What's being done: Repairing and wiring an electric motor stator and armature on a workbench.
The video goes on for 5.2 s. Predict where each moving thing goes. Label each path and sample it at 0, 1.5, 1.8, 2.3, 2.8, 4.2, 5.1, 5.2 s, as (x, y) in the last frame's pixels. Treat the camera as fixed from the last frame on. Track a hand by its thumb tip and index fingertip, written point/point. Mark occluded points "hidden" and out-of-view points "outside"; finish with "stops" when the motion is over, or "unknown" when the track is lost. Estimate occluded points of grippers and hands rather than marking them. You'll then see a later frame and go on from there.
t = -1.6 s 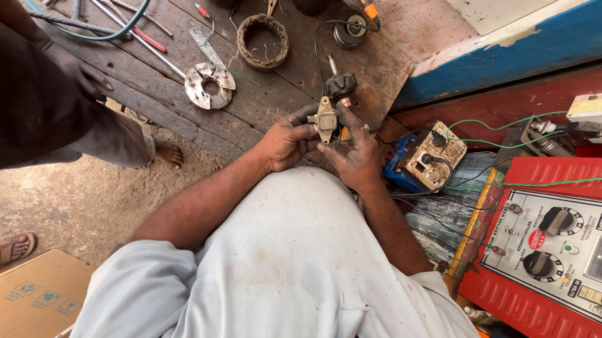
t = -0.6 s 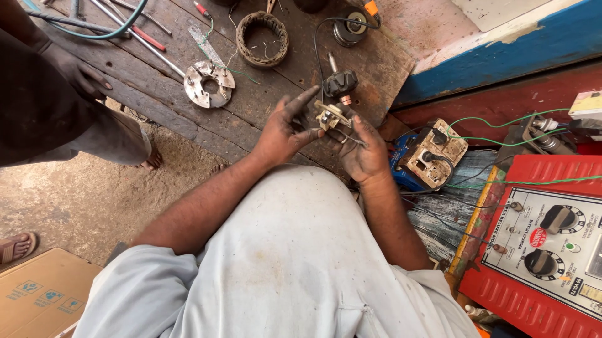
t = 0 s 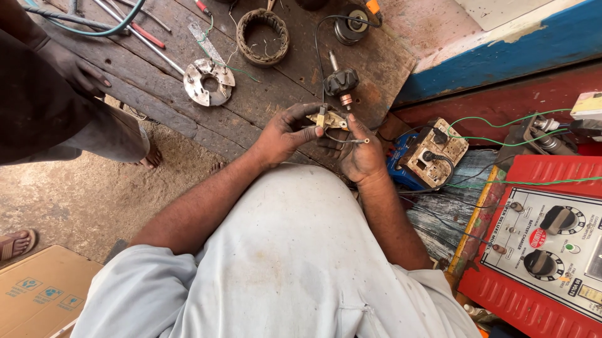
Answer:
small metal voltage regulator with brush holder: (327, 119) (320, 114) (319, 114) (319, 114) (318, 115) (287, 139) (301, 137) (301, 137)
blue-grey sheathed cable with red and blue leads: (102, 34) (102, 34) (102, 34) (102, 34) (102, 34) (102, 34) (102, 34) (63, 45)
left hand: (321, 131)/(325, 108) (314, 128)/(311, 111) (315, 129)/(310, 112) (313, 129)/(309, 112) (312, 133)/(307, 113) (274, 134)/(265, 123) outside outside
right hand: (354, 115)/(331, 114) (329, 88)/(323, 99) (328, 88)/(325, 97) (327, 89)/(323, 98) (343, 88)/(326, 100) (298, 147)/(300, 136) (293, 148)/(302, 140) (294, 150)/(302, 144)

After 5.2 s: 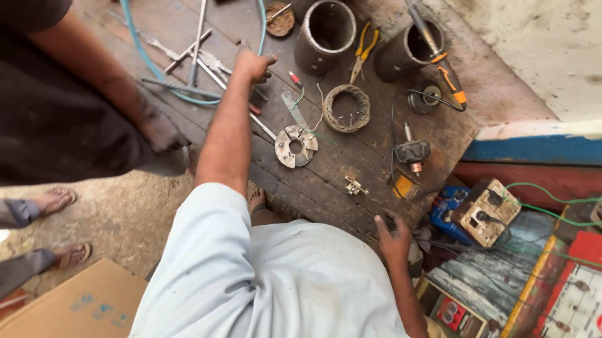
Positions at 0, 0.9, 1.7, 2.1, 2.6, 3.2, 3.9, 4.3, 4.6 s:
blue-grey sheathed cable with red and blue leads: (183, 96) (250, 192) (298, 255) (311, 268) (294, 244) (296, 229) stops
red test lamp with green and white wires: (301, 89) (301, 89) (301, 89) (334, 141) (336, 150) (341, 161) (343, 152) stops
left hand: (276, 58)/(268, 63) (265, 212)/(267, 201) (288, 286)/(295, 272) (327, 264)/(325, 250) (351, 229)/(347, 229) (352, 221)/(353, 220) stops
right hand: (378, 217)/(385, 212) (301, 146)/(285, 128) (351, 261)/(338, 244) (362, 175)/(367, 164) (358, 200)/(358, 197) (359, 228)/(360, 211) (355, 220)/(354, 222) (357, 226)/(360, 222) (362, 230)/(365, 222)

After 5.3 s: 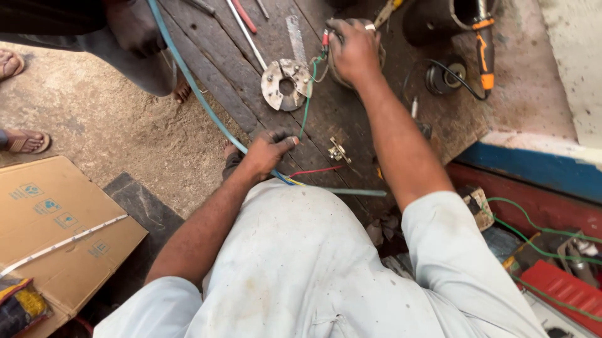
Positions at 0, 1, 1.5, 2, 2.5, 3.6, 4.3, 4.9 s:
blue-grey sheathed cable with red and blue leads: (234, 142) (243, 145) (243, 145) (243, 145) (243, 145) (268, 150) (278, 158) (282, 161)
red test lamp with green and white wires: (320, 58) (345, 81) (346, 84) (342, 61) (353, 59) (360, 116) (361, 125) (353, 107)
round silver rectifier plate: (286, 85) (292, 87) (273, 62) hidden hidden hidden hidden hidden
left hand: (297, 141)/(298, 142) (284, 100)/(267, 99) (268, 62)/(255, 31) unknown
right hand: (331, 37)/(333, 25) (414, 147)/(428, 137) (417, 149)/(428, 138) (400, 151)/(410, 138) (404, 147)/(420, 130) (377, 177)/(376, 170) (343, 185)/(343, 179) (338, 186)/(338, 179)

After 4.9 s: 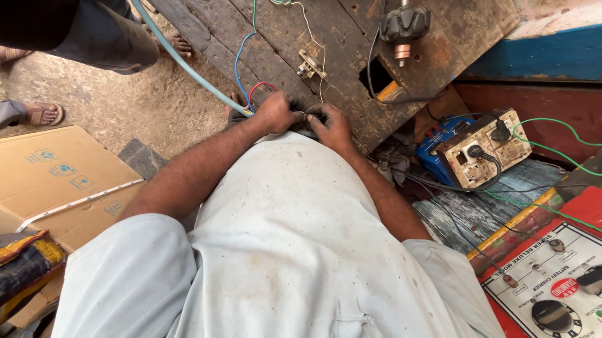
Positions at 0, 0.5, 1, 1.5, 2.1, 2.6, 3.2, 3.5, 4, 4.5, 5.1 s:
blue-grey sheathed cable with red and blue leads: (214, 92) (216, 93) (197, 75) stops
red test lamp with green and white wires: (303, 11) (302, 14) (318, 23) (321, 23) (338, 26) stops
left hand: (304, 117)/(302, 111) (305, 118)/(302, 105) (295, 82)/(289, 74) (297, 81)/(290, 61) (304, 72)/(304, 45) (304, 73)/(303, 49) (306, 73)/(311, 47) stops
right hand: (311, 118)/(310, 111) (310, 118)/(309, 112) (318, 108)/(317, 101) (332, 81)/(332, 73) (322, 77)/(320, 70) (316, 80)/(315, 75) (315, 81)/(318, 78) stops

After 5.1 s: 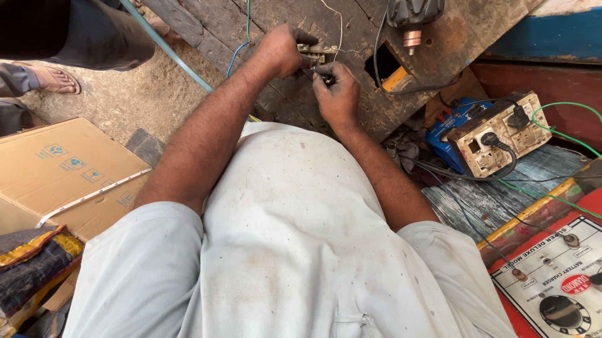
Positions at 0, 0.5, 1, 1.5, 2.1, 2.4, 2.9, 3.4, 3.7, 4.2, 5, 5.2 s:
left hand: (311, 67)/(314, 41) (308, 67)/(311, 40) (310, 79)/(313, 40) stops
right hand: (317, 76)/(320, 74) (319, 73)/(321, 71) (321, 69)/(323, 65) (320, 70)/(323, 66) (320, 69)/(322, 64) (320, 68)/(322, 62) (319, 68)/(320, 62) (317, 70)/(319, 64) (317, 71)/(321, 54) (318, 69)/(323, 44) stops

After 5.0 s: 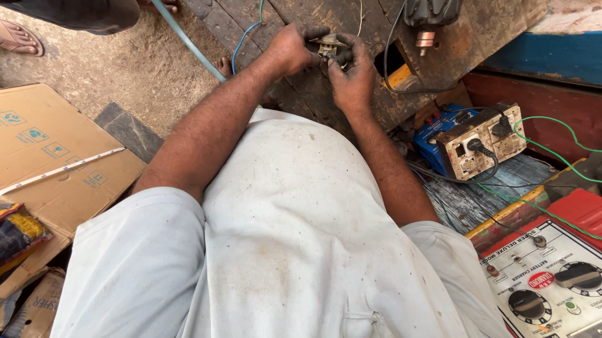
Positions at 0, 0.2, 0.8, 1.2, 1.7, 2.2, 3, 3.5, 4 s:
right hand: (331, 61)/(340, 36) (331, 61)/(340, 36) (333, 62)/(342, 37) (335, 68)/(343, 38) (332, 73)/(343, 37) (331, 74)/(343, 36) (331, 72)/(345, 34) stops

